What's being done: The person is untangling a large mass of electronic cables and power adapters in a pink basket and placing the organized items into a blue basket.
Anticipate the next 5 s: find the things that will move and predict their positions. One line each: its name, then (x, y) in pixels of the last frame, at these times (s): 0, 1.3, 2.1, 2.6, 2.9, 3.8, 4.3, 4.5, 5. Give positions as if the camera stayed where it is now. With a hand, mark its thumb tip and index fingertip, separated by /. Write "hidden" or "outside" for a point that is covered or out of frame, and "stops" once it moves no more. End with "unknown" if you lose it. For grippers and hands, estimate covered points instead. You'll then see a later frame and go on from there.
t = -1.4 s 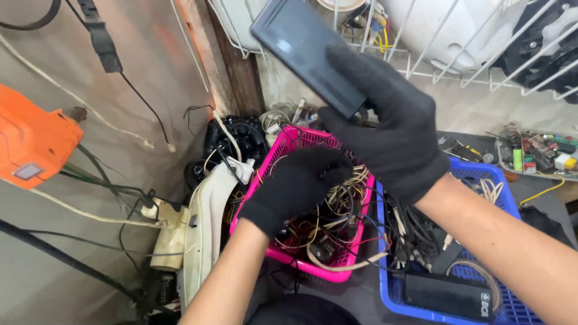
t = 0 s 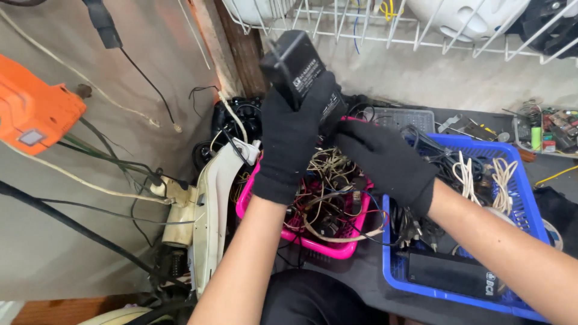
black AC adapter with cord: (304, 83) (302, 147) (282, 129) (241, 58) (282, 39) (263, 79) (257, 84) (335, 136) (284, 102)
left hand: (325, 79)/(314, 72) (312, 147)/(322, 127) (298, 118)/(301, 103) (242, 44)/(265, 33) (242, 32)/(250, 13) (253, 63)/(275, 31) (267, 70)/(272, 49) (353, 129)/(358, 126) (295, 94)/(316, 103)
right hand: (332, 138)/(327, 122) (308, 130)/(305, 123) (332, 153)/(336, 158) (337, 178)/(341, 176) (345, 164)/(343, 156) (341, 156)/(334, 118) (361, 120)/(342, 95) (381, 89)/(366, 69) (349, 130)/(338, 127)

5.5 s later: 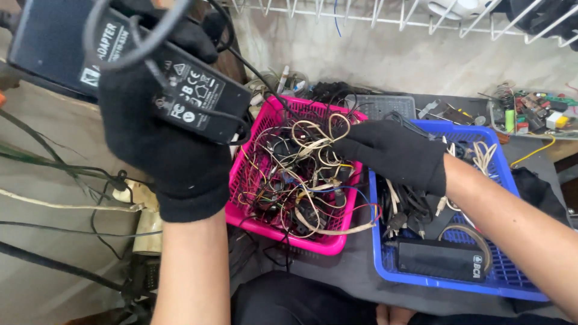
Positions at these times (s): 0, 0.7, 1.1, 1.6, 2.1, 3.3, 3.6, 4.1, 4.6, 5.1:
black AC adapter with cord: (131, 72) (217, 74) (216, 83) (228, 85) (247, 87) (250, 89) (251, 88) (263, 91) (266, 94) (267, 97)
tangled bunch of thin wires: (303, 167) (309, 173) (309, 169) (310, 170) (311, 171) (310, 175) (308, 173) (312, 175) (318, 172) (322, 173)
left hand: (130, 69)/(147, 17) (226, 64)/(220, 49) (231, 73)/(209, 46) (244, 74)/(234, 46) (279, 77)/(266, 56) (280, 79)/(264, 54) (279, 78)/(269, 60) (295, 85)/(287, 74) (296, 89)/(284, 72) (295, 91)/(286, 79)
right hand: (338, 147)/(347, 157) (349, 188)/(331, 164) (353, 162)/(362, 154) (350, 160)/(359, 171) (349, 172)/(353, 163) (361, 153)/(358, 151) (358, 144)/(360, 157) (363, 154)/(350, 133) (354, 160)/(363, 155) (372, 131)/(355, 120)

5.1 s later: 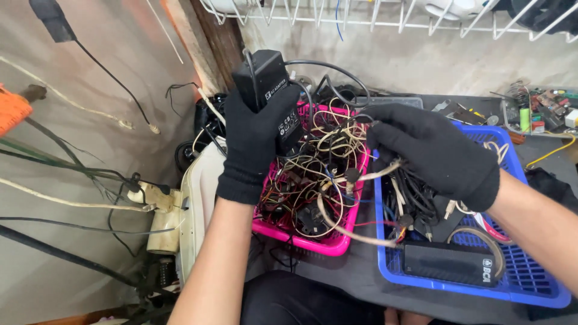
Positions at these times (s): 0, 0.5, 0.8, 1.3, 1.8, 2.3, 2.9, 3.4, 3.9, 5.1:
black AC adapter with cord: (269, 97) (285, 109) (295, 113) (298, 115) (291, 115) (240, 94) (232, 90) (236, 82) (202, 77) (249, 88)
tangled bunch of thin wires: (321, 170) (321, 176) (323, 177) (325, 177) (326, 175) (320, 169) (319, 170) (316, 168) (308, 174) (308, 166)
left hand: (295, 90)/(288, 79) (291, 88)/(299, 86) (305, 94)/(308, 96) (310, 96)/(315, 97) (301, 94)/(301, 101) (219, 73)/(223, 74) (211, 67)/(221, 69) (224, 60)/(224, 53) (197, 64)/(178, 52) (240, 60)/(250, 44)
right hand: (374, 128)/(357, 118) (377, 134)/(358, 120) (411, 74)/(392, 77) (404, 99)/(392, 109) (401, 117)/(394, 106) (407, 183)/(370, 158) (391, 189)/(384, 187) (368, 158)/(378, 152) (338, 147)/(336, 110) (344, 50)/(331, 52)

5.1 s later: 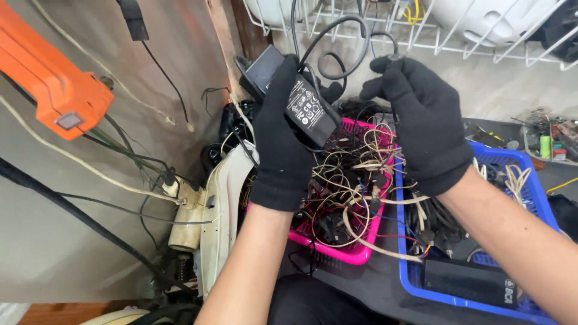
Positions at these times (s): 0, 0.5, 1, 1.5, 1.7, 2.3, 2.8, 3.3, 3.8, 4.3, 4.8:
black AC adapter with cord: (294, 97) (413, 161) (556, 214) (557, 216) (534, 203) (484, 188) (472, 171) (470, 161) (469, 173) (477, 186) (490, 181)
left hand: (290, 72)/(296, 59) (449, 130)/(459, 129) outside/(559, 210) outside/(566, 226) outside (521, 156)/(528, 144) (539, 156)/(505, 115) (479, 107)/(476, 97) (531, 169)/(511, 123) (557, 187)/(539, 154) (559, 163)/(545, 123)
right hand: (388, 70)/(372, 71) (448, 143)/(433, 136) outside/(547, 209) outside (577, 205)/(527, 186) (478, 242)/(455, 208) (469, 228)/(460, 220) (500, 245)/(479, 248) (525, 205)/(511, 202) (540, 189)/(526, 182) (506, 220)/(495, 220)

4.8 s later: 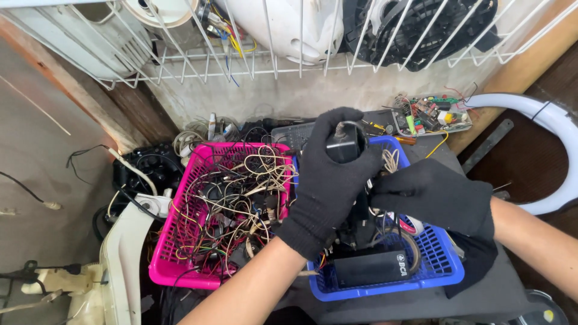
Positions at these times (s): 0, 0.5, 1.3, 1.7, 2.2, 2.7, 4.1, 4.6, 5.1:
black AC adapter with cord: (350, 176) (315, 174) (307, 160) (317, 168) (303, 158) (311, 160) (324, 176) (335, 201) (337, 202)
left hand: (379, 153)/(360, 121) (309, 130)/(312, 116) (282, 127)/(272, 110) (306, 122)/(302, 114) (294, 117)/(282, 110) (291, 123)/(290, 112) (337, 142)/(337, 125) (383, 199)/(384, 183) (384, 186)/(361, 192)
right hand: (378, 204)/(373, 205) (377, 201)/(394, 210) (356, 209)/(371, 203) (366, 193)/(359, 202) (370, 228)/(365, 243) (361, 198)/(371, 213) (363, 202)/(361, 198) (376, 179)/(375, 181) (393, 142)/(397, 163)

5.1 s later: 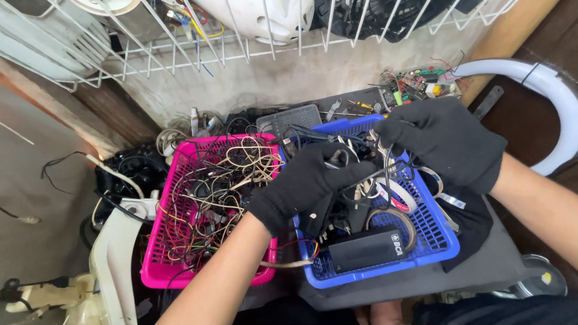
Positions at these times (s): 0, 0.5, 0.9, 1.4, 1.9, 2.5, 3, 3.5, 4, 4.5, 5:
black AC adapter with cord: (325, 190) (314, 167) (318, 161) (316, 140) (360, 106) (419, 81) (431, 92) (388, 163) (410, 179) (397, 117) (376, 106)
left hand: (372, 169)/(348, 177) (318, 120)/(319, 112) (301, 107)/(305, 90) (307, 96)/(299, 80) (384, 124)/(358, 80) (417, 160)/(385, 86) (401, 170)/(373, 183) (358, 181)/(345, 180) (371, 175)/(345, 172) (363, 167)/(344, 185) (388, 121)/(348, 104)
right hand: (378, 122)/(384, 144) (367, 145)/(373, 148) (365, 148)/(372, 153) (319, 177)/(320, 131) (338, 164)/(341, 128) (405, 89)/(382, 83) (401, 118)/(398, 116) (383, 205)/(361, 193) (424, 206)/(382, 206) (395, 94)/(368, 124) (368, 97)/(362, 116)

